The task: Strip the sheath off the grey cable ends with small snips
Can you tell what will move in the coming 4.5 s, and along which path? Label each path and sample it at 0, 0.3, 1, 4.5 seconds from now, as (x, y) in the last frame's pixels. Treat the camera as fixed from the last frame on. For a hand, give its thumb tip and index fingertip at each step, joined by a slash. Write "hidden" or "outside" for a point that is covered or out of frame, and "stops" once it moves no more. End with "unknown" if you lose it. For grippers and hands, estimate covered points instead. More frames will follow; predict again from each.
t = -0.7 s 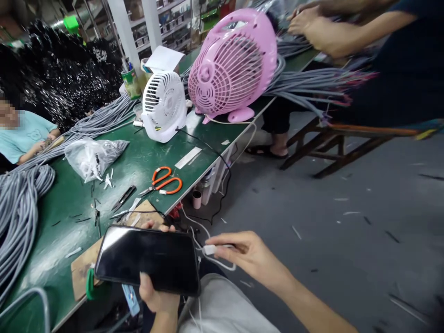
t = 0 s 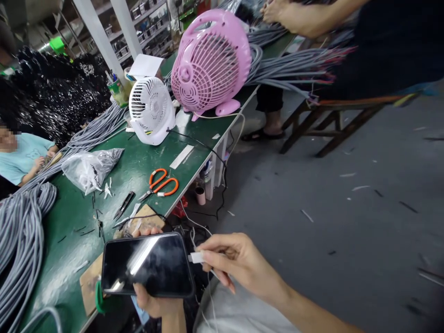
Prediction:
black smartphone: (147, 265) (156, 255) (181, 224) (110, 165)
white charging cable: (198, 257) (202, 256) (233, 260) (196, 187)
single grey cable: (49, 310) (49, 310) (49, 310) (71, 277)
right hand: (199, 254)/(196, 258) (200, 251)/(202, 257) (236, 262)/(208, 230) (127, 214)/(128, 217)

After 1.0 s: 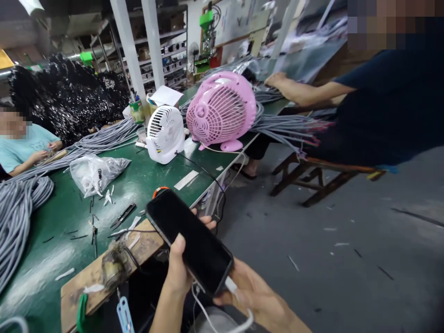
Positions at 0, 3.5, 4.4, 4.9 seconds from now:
black smartphone: (189, 241) (131, 171) stops
white charging cable: (232, 288) (200, 210) hidden hidden
single grey cable: (15, 321) (56, 279) (83, 247) (93, 263)
left hand: (182, 233)/(197, 215) (19, 309)/(25, 302) (57, 280)/(69, 286) (93, 259)/(103, 252)
right hand: (236, 290)/(208, 254) (125, 222)/(125, 226) (87, 233)/(86, 238) (91, 251)/(97, 256)

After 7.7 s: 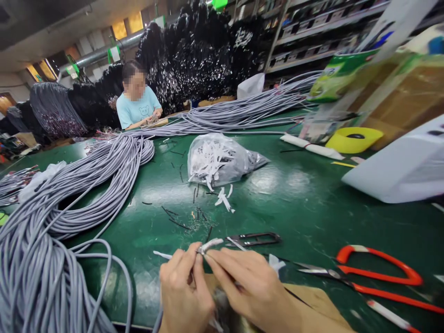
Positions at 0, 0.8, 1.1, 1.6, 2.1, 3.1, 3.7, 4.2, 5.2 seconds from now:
single grey cable: (203, 249) (192, 242) (192, 243) (192, 244) (191, 244) (185, 241) (190, 242) (194, 245) (196, 241)
left hand: (194, 255)/(203, 244) (188, 249)/(194, 243) (188, 249)/(194, 243) (189, 248)/(195, 245) (189, 250)/(195, 246) (184, 244)/(189, 241) (185, 242)/(195, 250) (189, 243)/(198, 261) (200, 247)/(199, 252)
right hand: (216, 252)/(204, 261) (211, 242)/(202, 253) (215, 244)/(205, 255) (213, 271)/(209, 290) (206, 244)/(205, 262) (201, 244)/(202, 264) (208, 269)/(204, 281) (211, 241)/(210, 256) (205, 239)/(213, 263)

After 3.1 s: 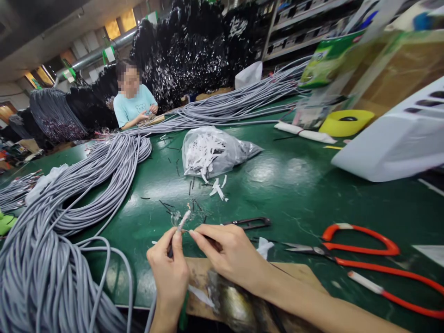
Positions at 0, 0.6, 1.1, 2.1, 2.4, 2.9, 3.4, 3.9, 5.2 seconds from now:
single grey cable: (178, 229) (182, 230) (186, 232) (187, 228) (168, 219) (179, 231) (173, 226) (182, 227) (185, 227)
left hand: (176, 232)/(182, 229) (178, 230)/(189, 237) (181, 231)/(190, 247) (190, 233)/(191, 238) (169, 219)/(170, 232) (182, 231)/(183, 242) (174, 226)/(180, 221) (184, 233)/(188, 228) (189, 231)/(187, 225)
right hand: (191, 230)/(194, 248) (194, 249)/(194, 262) (199, 226)/(201, 241) (193, 225)/(202, 246) (197, 273)/(207, 294) (182, 224)/(188, 241) (194, 221)/(196, 227) (196, 222)/(197, 227) (193, 225)/(187, 231)

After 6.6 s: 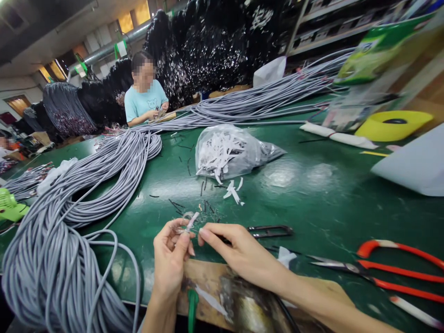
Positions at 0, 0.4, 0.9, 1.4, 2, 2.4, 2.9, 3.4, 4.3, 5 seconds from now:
single grey cable: (188, 228) (189, 228) (188, 229) (196, 229) (195, 233) (194, 241) (194, 235) (200, 239) (207, 248) (194, 261)
left hand: (193, 229)/(189, 223) (195, 230)/(188, 226) (192, 228)/(187, 226) (198, 230)/(195, 230) (198, 233)/(196, 231) (192, 225)/(189, 235) (200, 240)/(191, 221) (202, 231)/(200, 242) (204, 245)/(187, 227) (191, 249)/(202, 262)
right hand: (199, 229)/(206, 250) (196, 227)/(213, 250) (199, 229)/(210, 253) (200, 225)/(211, 250) (207, 222)/(201, 226) (205, 220)/(203, 232) (199, 233)/(192, 222) (211, 226)/(207, 232) (208, 242)/(196, 251) (228, 204)/(215, 206)

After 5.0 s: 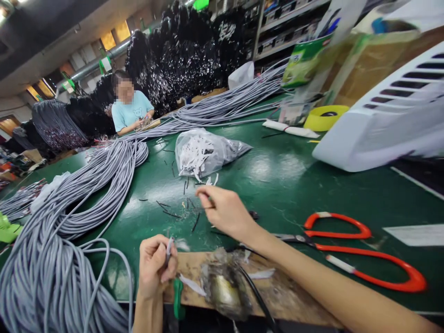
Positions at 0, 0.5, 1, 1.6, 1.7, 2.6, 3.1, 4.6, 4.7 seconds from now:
single grey cable: (169, 250) (176, 234) (174, 236) (187, 243) (190, 244) (179, 225) (174, 223) (175, 229) (178, 233)
short thin black tube: (210, 201) (212, 247) (212, 245) (221, 235) (219, 233) (207, 224) hidden hidden hidden
left hand: (165, 240)/(177, 250) (172, 230)/(175, 236) (134, 230)/(152, 236) (187, 241)/(196, 243) (187, 245)/(196, 246) (177, 228)/(185, 227) (173, 226)/(180, 222) (171, 226)/(183, 243) (174, 228)/(183, 251)
right hand: (197, 199)/(188, 202) (182, 226)/(182, 236) (184, 223)/(183, 230) (185, 223)/(192, 236) (180, 222)/(194, 240) (180, 221)/(190, 235) (182, 228)/(191, 249) (179, 226)/(167, 215) (178, 229)/(175, 234)

